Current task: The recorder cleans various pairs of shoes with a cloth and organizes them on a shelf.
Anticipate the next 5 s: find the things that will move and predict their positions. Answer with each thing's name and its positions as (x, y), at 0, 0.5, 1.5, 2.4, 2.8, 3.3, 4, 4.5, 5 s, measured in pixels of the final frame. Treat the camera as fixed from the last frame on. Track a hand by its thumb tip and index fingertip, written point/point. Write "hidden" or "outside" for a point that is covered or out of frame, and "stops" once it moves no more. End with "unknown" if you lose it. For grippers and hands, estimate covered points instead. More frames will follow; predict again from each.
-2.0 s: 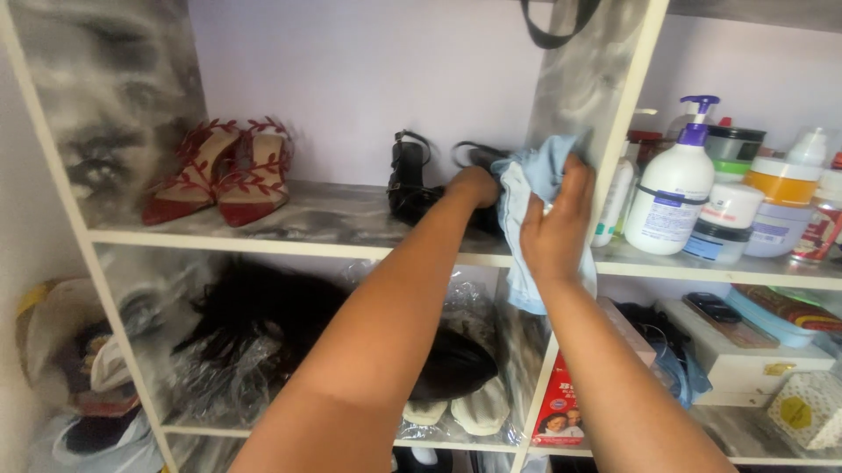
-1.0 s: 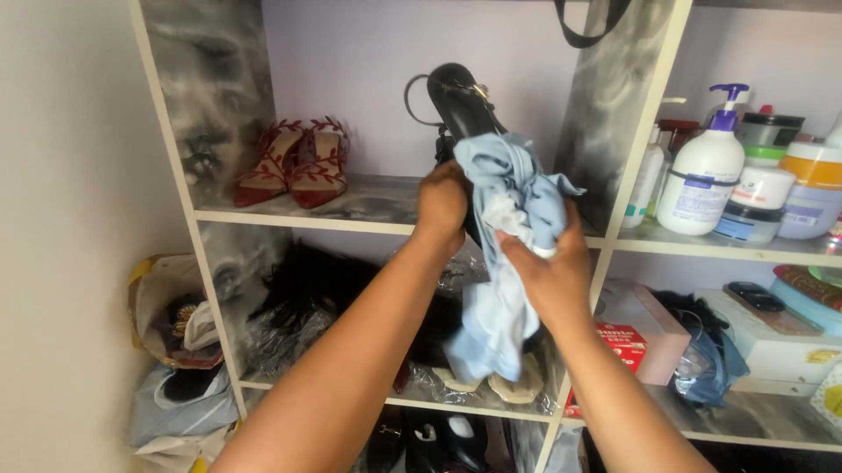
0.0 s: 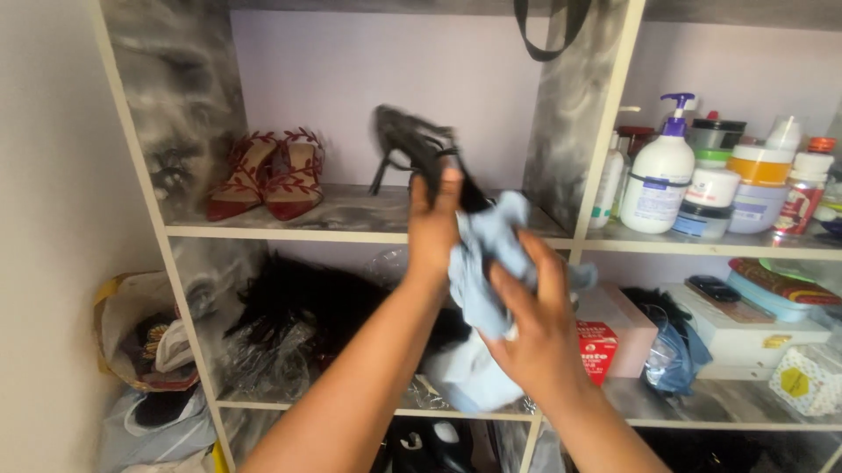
light blue cloth: (489, 296) (559, 296) (564, 264) (544, 294) (562, 266) (533, 246) (537, 241) (545, 243) (553, 226)
black strappy sandal: (432, 160) (469, 262) (501, 294) (514, 159) (534, 156) (507, 158) (484, 163) stops
black strappy sandal: (455, 177) (455, 177) (455, 177) (455, 177) (444, 169) (447, 176) (456, 174) (412, 176) (412, 176)
red leaf-strap heel: (295, 177) (295, 177) (295, 177) (295, 177) (295, 177) (295, 177) (295, 177) (295, 177) (334, 173)
left hand: (457, 167)/(433, 167) (469, 228)/(446, 212) (488, 298)/(503, 260) (517, 132)/(519, 147) (486, 183)/(460, 173) (483, 210)/(469, 188) (499, 210)/(473, 178) (390, 177)/(354, 157) (363, 203)/(326, 178)
right hand: (477, 317)/(494, 266) (576, 283)/(586, 240) (544, 234)/(540, 203) (518, 256)/(535, 192) (522, 214)/(553, 184) (510, 199)/(531, 175) (528, 199)/(556, 166) (532, 204)/(561, 173) (558, 205)/(585, 177)

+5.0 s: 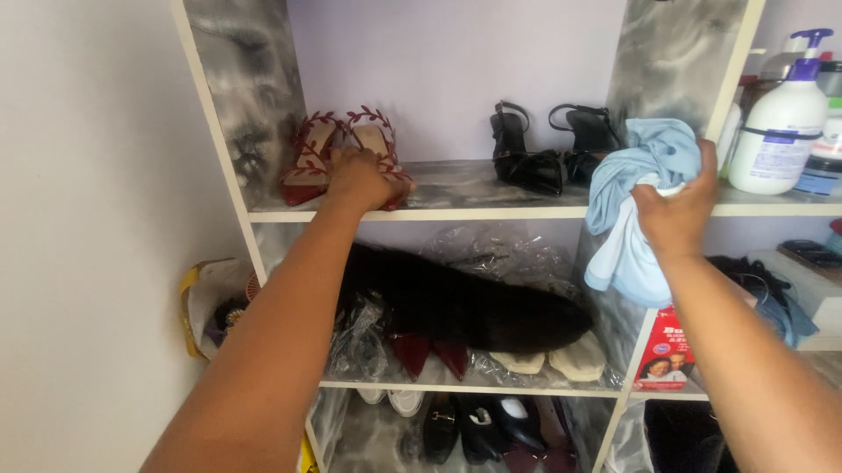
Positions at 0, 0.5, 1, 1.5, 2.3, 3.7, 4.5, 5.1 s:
light blue cloth: (634, 204) (628, 170) (541, 175) (575, 183) (489, 299) (525, 206) (522, 210) (536, 187)
red leaf-strap heel: (378, 158) (416, 177) (449, 170) (449, 190) (478, 149) (472, 155) (470, 128) (470, 128)
red leaf-strap heel: (309, 160) (309, 160) (309, 160) (309, 160) (309, 160) (309, 160) (293, 167) (367, 107)
left hand: (412, 189)/(371, 165) (426, 219)/(416, 178) (451, 218)/(428, 166) (393, 189)/(381, 158) (442, 195)/(446, 176) (464, 198)/(441, 148) (313, 207)/(278, 176) (377, 192)/(342, 152)
right hand: (640, 180)/(675, 145) (654, 146)/(691, 108) (552, 130)/(540, 115) (598, 110)/(581, 103) (479, 283)/(466, 227) (541, 159)/(552, 126) (534, 160)/(546, 129) (559, 160)/(575, 130)

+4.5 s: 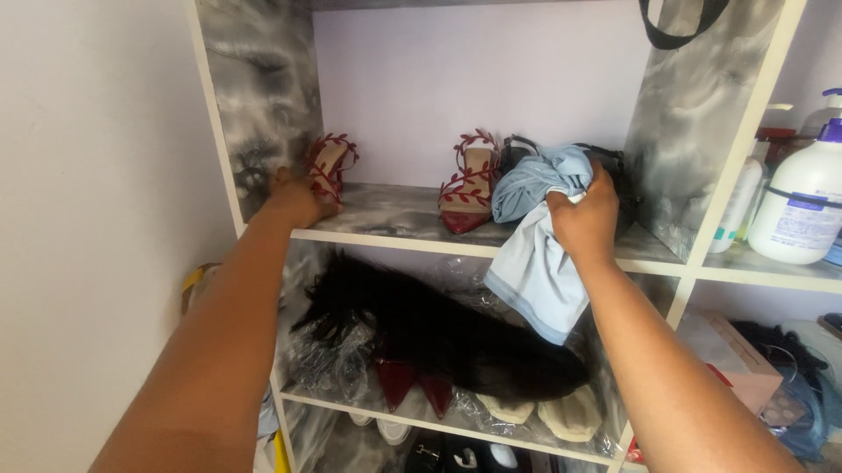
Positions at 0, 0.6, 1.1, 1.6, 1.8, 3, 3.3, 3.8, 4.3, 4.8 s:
light blue cloth: (539, 236) (555, 216) (467, 237) (530, 181) (549, 177) (460, 273) (441, 306) (560, 214) (561, 224) (558, 224)
red leaf-strap heel: (326, 173) (390, 130) (513, 113) (492, 183) (480, 197) (419, 112) (422, 121) (413, 164) stops
left hand: (341, 211)/(314, 180) (399, 204)/(372, 164) (471, 220)/(463, 159) (468, 252)/(459, 200) (465, 248)/(453, 196) (463, 174)/(431, 163) (446, 172)/(424, 175) (429, 178)/(410, 178) (428, 172)/(409, 178) (430, 195)/(426, 182)
right hand: (556, 189)/(571, 160) (581, 192)/(599, 164) (468, 228)/(496, 171) (541, 165)/(546, 130) (585, 151)/(605, 112) (470, 244)/(468, 224) (455, 279)/(452, 253) (579, 175)/(595, 174) (578, 187)/(579, 190) (576, 189)/(582, 191)

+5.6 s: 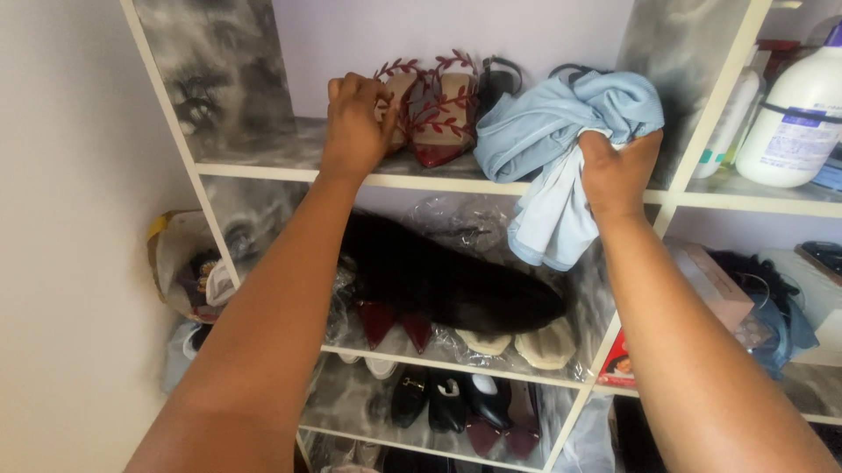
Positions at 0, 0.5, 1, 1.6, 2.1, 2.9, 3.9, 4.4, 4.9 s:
light blue cloth: (555, 151) (575, 176) (552, 290) (483, 435) (464, 426) outside (512, 348) (462, 385) (539, 412)
red leaf-strap heel: (395, 105) (362, 99) stops
black pump: (446, 399) (446, 399) (446, 399) (446, 399) (434, 360) (417, 401) (432, 373) (405, 292) (392, 338)
left hand: (395, 104)/(387, 98) (373, 166)/(368, 147) (405, 307)/(404, 271) (441, 415)/(441, 398) (447, 412)/(447, 402) (421, 417)/(442, 434) (426, 318)/(460, 327) (417, 289)/(419, 285) (394, 287)/(392, 268)
right hand: (590, 132)/(602, 104) (608, 158)/(629, 127) (580, 276)/(583, 248) (475, 419)/(483, 383) (442, 407)/(448, 366) outside/(441, 439) (522, 335)/(538, 311) (453, 450)/(469, 366) (542, 438)/(561, 383)

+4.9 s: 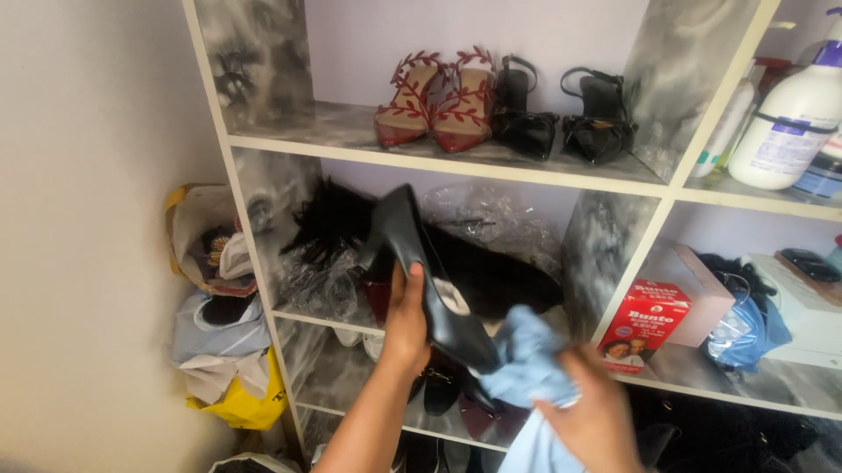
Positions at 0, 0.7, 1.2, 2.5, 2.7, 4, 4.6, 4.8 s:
light blue cloth: (533, 381) (547, 317) (478, 351) (526, 165) (525, 168) (547, 158) (556, 161) (556, 154)
red leaf-strap heel: (408, 104) (408, 104) (408, 104) (408, 104) (408, 104) (408, 104) (408, 104) (448, 88)
black pump: (432, 282) (488, 359) (401, 295) (373, 98) (367, 71) (391, 77) (401, 68) (402, 89)
left hand: (414, 265)/(408, 252) (492, 343)/(488, 314) (383, 276)/(401, 262) (356, 121)/(339, 97) (349, 82)/(343, 70) (389, 99)/(380, 78) (424, 105)/(411, 93) (451, 112)/(429, 97)
right hand: (534, 403)/(553, 357) (537, 250)/(529, 243) (485, 376)/(485, 351) (531, 119)/(536, 86) (532, 120)/(542, 97) (559, 116)/(563, 95) (571, 121)/(573, 98) (572, 114)/(579, 92)

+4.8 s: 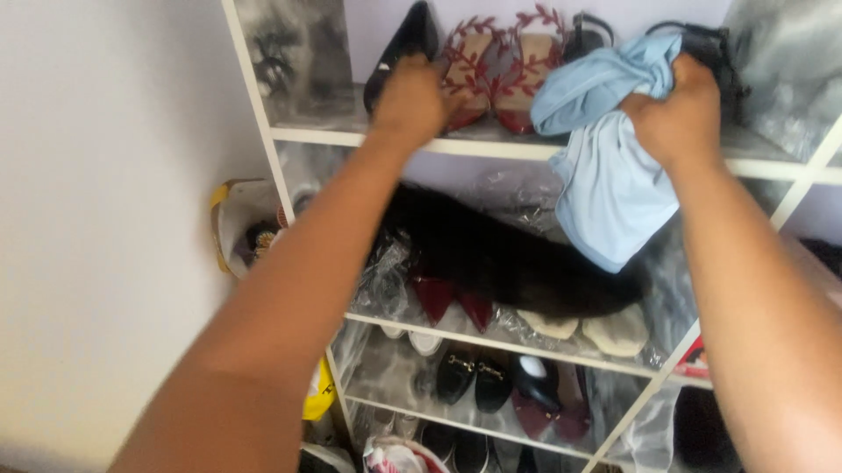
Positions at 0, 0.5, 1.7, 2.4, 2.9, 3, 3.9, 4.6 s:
light blue cloth: (608, 147) (591, 165) (621, 181) (552, 406) (536, 405) (535, 403) (534, 419) (522, 418)
red leaf-strap heel: (467, 74) (489, 76) (482, 106) hidden hidden hidden hidden hidden
black pump: (537, 381) (537, 381) (537, 381) (529, 360) (524, 346) (524, 342) (523, 358) (512, 363)
left hand: (474, 100)/(445, 82) (488, 118)/(460, 96) (454, 125)/(448, 112) (530, 385)/(527, 355) (510, 403)/(514, 377) (508, 404)/(513, 380) (507, 401)/(505, 381) (499, 364)/(496, 378)
right hand: (631, 94)/(641, 65) (617, 110)/(630, 87) (675, 135)/(699, 110) (560, 382)/(551, 362) (527, 384)/(526, 350) (521, 382)/(525, 348) (525, 396)/(534, 357) (522, 401)/(537, 389)

